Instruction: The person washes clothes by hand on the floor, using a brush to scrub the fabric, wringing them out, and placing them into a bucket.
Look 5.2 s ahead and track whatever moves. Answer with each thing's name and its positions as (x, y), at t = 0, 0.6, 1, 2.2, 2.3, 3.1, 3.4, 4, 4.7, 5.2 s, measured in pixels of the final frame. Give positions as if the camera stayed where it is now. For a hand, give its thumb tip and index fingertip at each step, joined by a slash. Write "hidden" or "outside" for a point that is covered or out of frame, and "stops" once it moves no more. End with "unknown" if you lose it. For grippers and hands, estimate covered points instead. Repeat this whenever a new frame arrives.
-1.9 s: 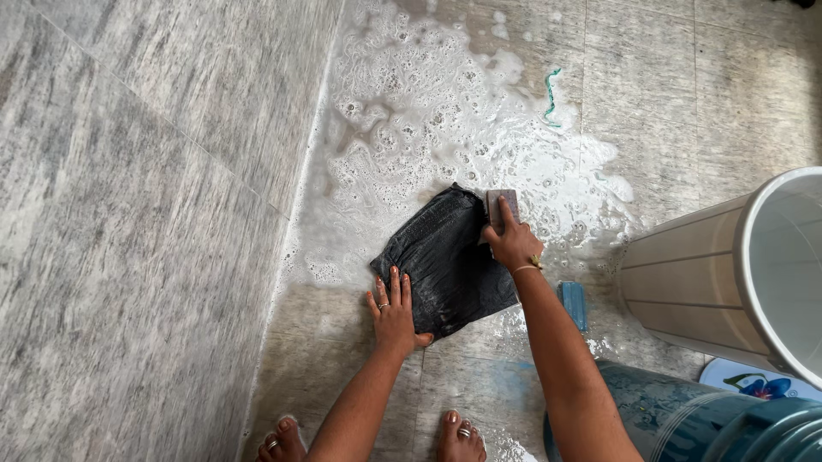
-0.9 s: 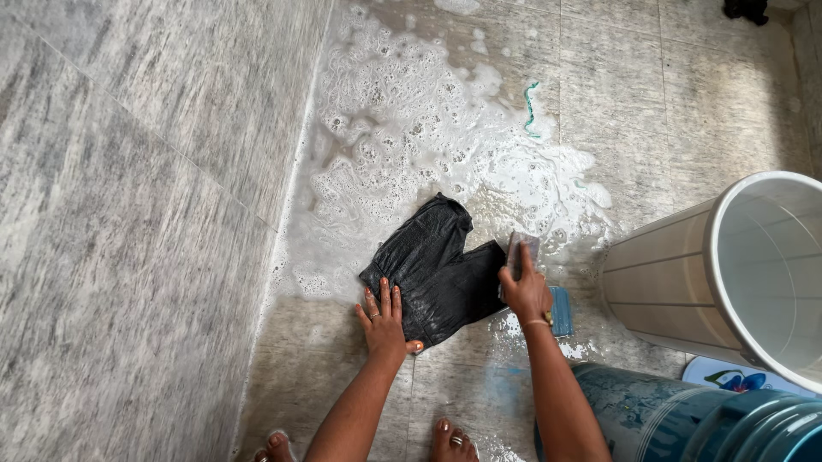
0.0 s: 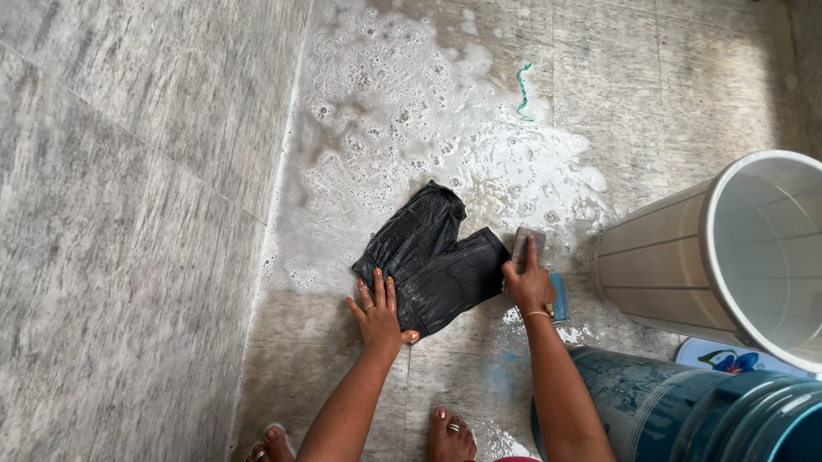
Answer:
black shorts: (430, 266) (428, 262) (429, 265) (439, 303) (462, 281) (471, 271) (465, 272) (630, 356) outside outside
brown scrub brush: (525, 257) (484, 236) (497, 225) (540, 355) stops
teal bucket: (700, 413) (700, 413) (700, 413) (700, 413) (700, 413) (700, 413) (700, 413) (700, 413) (646, 372) (690, 421)
left hand: (418, 336)/(386, 276) (418, 336)/(391, 276) (415, 337)/(387, 278) (447, 242)/(437, 237) (465, 237)/(471, 244) (480, 229)/(476, 244) (479, 246)/(470, 257) (712, 352)/(675, 323) outside outside
right hand: (501, 267)/(525, 234) (466, 259)/(479, 220) (482, 239)/(504, 207) (472, 295)/(457, 278) (491, 262)/(480, 260) (492, 254)/(493, 248) (479, 257)/(468, 253) (697, 367)/(660, 341) outside outside

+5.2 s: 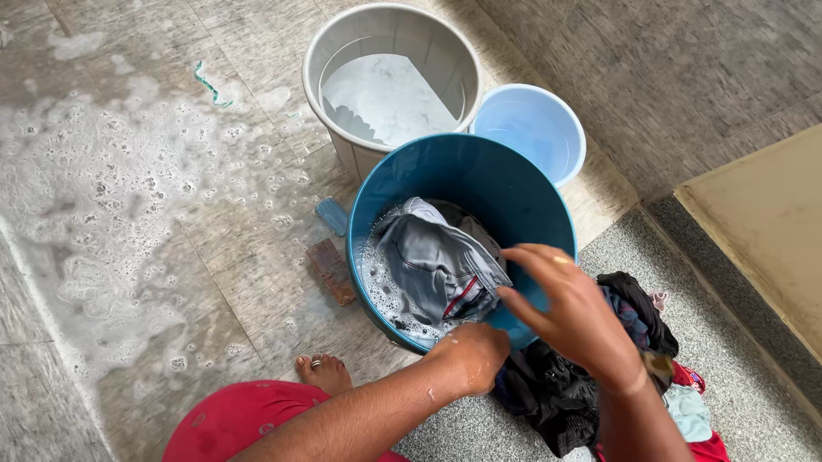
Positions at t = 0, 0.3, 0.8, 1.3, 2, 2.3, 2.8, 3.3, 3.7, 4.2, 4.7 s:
brown scrub brush: (331, 272) (331, 272) (331, 272) (331, 272) (331, 272) (331, 272) (331, 272) (331, 272) (331, 272) (331, 272) (300, 243)
grey patterned garment: hidden hidden hidden (452, 221) (491, 238) (515, 178) (70, 145) (225, 286) (278, 273) (266, 254) (206, 163)
teal bucket: (461, 244) (485, 253) (494, 266) (496, 266) (506, 268) (522, 239) stops
light grey striped shirt: (437, 266) (459, 277) (445, 265) (448, 286) (448, 286) (448, 286) (448, 286) hidden hidden hidden hidden
left hand: (479, 375)/(485, 359) (508, 387)/(505, 374) (508, 388)/(515, 363) (484, 391)/(488, 382) (499, 384)/(507, 375) (523, 398)/(499, 341) (252, 273)/(253, 272) (240, 306)/(249, 303) (276, 292)/(265, 297) (241, 290)/(235, 280) (233, 182)/(232, 155)
right hand: (508, 300)/(514, 262) (435, 286)/(387, 236) (483, 346)/(453, 337) (455, 235)/(467, 224) (527, 239)/(504, 230) (590, 153)/(581, 114) (76, 65)/outside (210, 253)/(192, 239) (321, 285)/(307, 237) (339, 239)/(330, 208) (365, 220)/(364, 178)

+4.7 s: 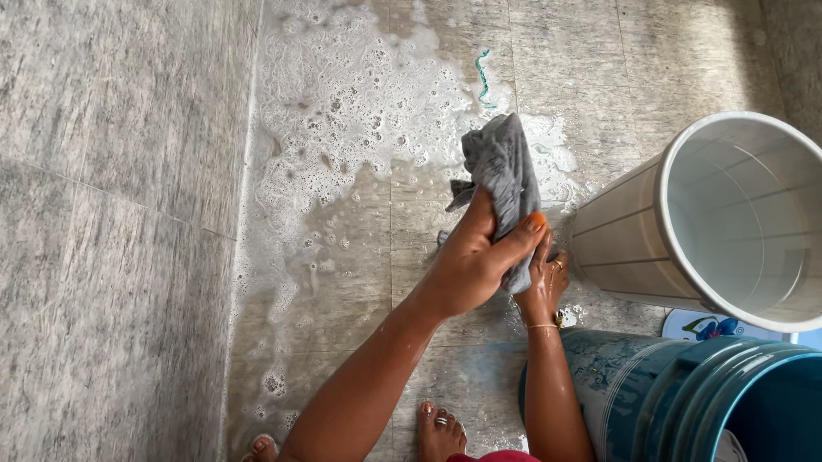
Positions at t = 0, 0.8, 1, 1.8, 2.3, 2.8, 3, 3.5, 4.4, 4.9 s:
brown scrub brush: (503, 298) (488, 223) (399, 286) (515, 238) (535, 268) (464, 274) (365, 321) (393, 316) (383, 327) (366, 320)
grey patterned garment: (501, 186) (424, 259) (429, 258) (421, 271) (545, 155) (406, 277) (411, 260) (420, 259) stops
left hand: (530, 228)/(525, 189) (372, 330)/(360, 335) (367, 334)/(357, 334) (380, 323)/(370, 321) (557, 155)/(552, 136) (363, 343)/(338, 316) (371, 342)/(346, 316) (375, 344)/(349, 319) (374, 341)/(344, 313) (373, 344)/(342, 316)
right hand: (520, 273)/(550, 235) (477, 224)/(482, 194) (397, 305)/(390, 272) (497, 243)/(513, 216) (521, 268)/(550, 255) (449, 283)/(462, 254) (371, 342)/(352, 327) (396, 337)/(384, 311) (389, 329)/(386, 297) (381, 326)/(371, 295)

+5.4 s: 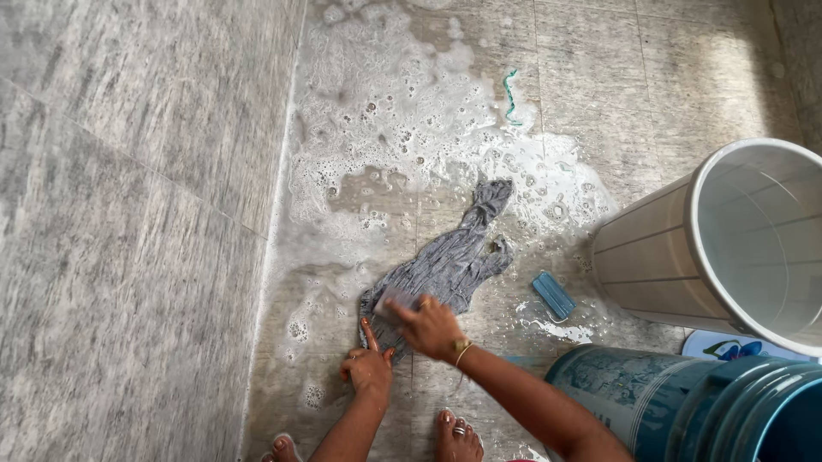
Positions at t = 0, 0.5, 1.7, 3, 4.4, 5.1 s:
brown scrub brush: (398, 311) (502, 293) (467, 271) (521, 277) (418, 291) (476, 269)
grey patterned garment: (439, 267) (440, 280) (429, 321) (408, 273) (436, 268) (430, 285)
left hand: (387, 351)/(361, 323) (407, 292)/(391, 257) (355, 374)/(370, 339) (349, 333)/(367, 314) (393, 345)/(362, 305) (388, 347)/(367, 304)
right hand: (398, 329)/(388, 303) (495, 284)/(507, 265) (451, 284)/(458, 252) (510, 277)/(546, 240) (410, 311)/(405, 272) (464, 290)/(473, 253)

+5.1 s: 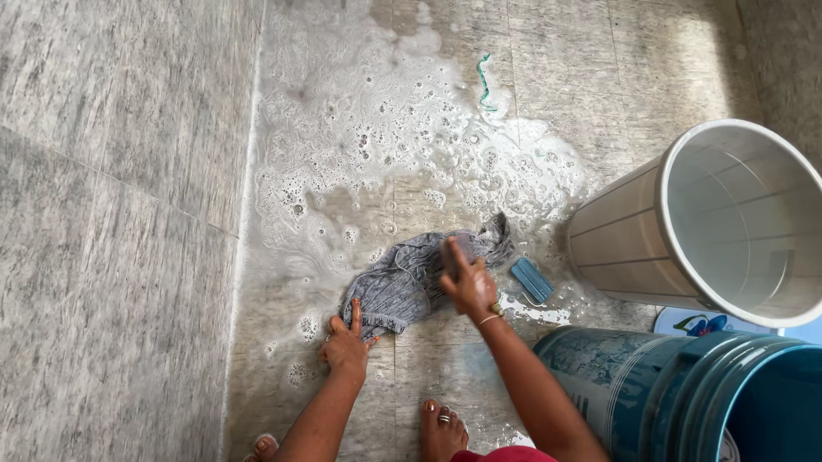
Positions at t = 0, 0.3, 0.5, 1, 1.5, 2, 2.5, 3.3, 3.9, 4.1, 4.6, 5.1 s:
brown scrub brush: (460, 258) (508, 249) (446, 268) (441, 271) (457, 264) (435, 281) (465, 258) (491, 240) (517, 240) (401, 294) (411, 290) (401, 293)
grey patterned garment: (414, 276) (422, 276) (420, 274) (422, 278) (425, 276) (421, 274) (420, 280) (415, 278) (426, 274) (433, 265) stops
right hand: (448, 280)/(456, 242) (492, 259)/(504, 221) (436, 285)/(442, 244) (436, 288)/(442, 251) (449, 284)/(454, 246) (430, 298)/(433, 258) (457, 275)/(467, 239) (478, 250)/(489, 216) (487, 244)/(504, 210) (401, 316)/(391, 277) (410, 320)/(404, 279) (402, 320)/(398, 276)

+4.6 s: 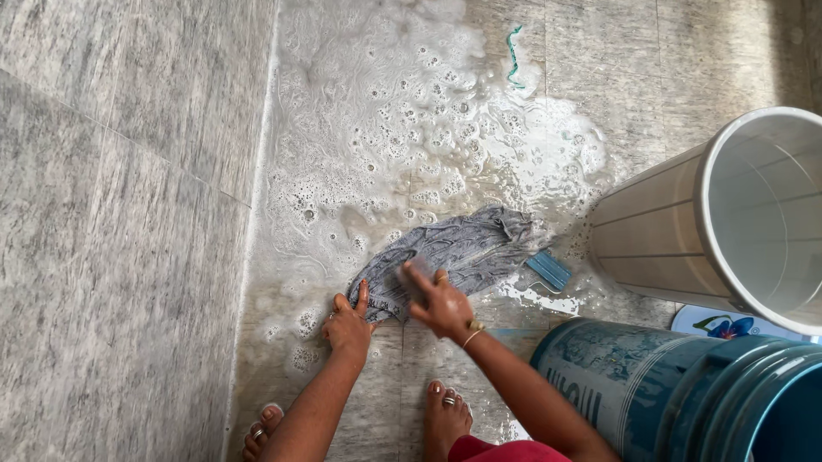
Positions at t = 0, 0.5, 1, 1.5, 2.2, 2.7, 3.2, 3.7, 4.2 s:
brown scrub brush: (419, 278) (408, 282) (556, 253) (576, 252) (489, 230) (494, 231) (519, 233) (525, 268) (511, 207)
grey patterned garment: (443, 254) (439, 256) (453, 256) (582, 170) (424, 253) (424, 256) (426, 256) (432, 249) (419, 256)
left hand: (379, 324)/(361, 280) (372, 322)/(355, 278) (406, 280)/(392, 276) (535, 250)/(529, 252) (377, 321)/(344, 284) stops
right hand: (416, 309)/(411, 268) (408, 309)/(405, 264) (542, 248)/(581, 232) (539, 246)/(572, 239) (479, 246)/(482, 211) (484, 242)/(489, 208) (503, 245)/(516, 210) (508, 272)/(532, 247) (489, 225)/(500, 191)

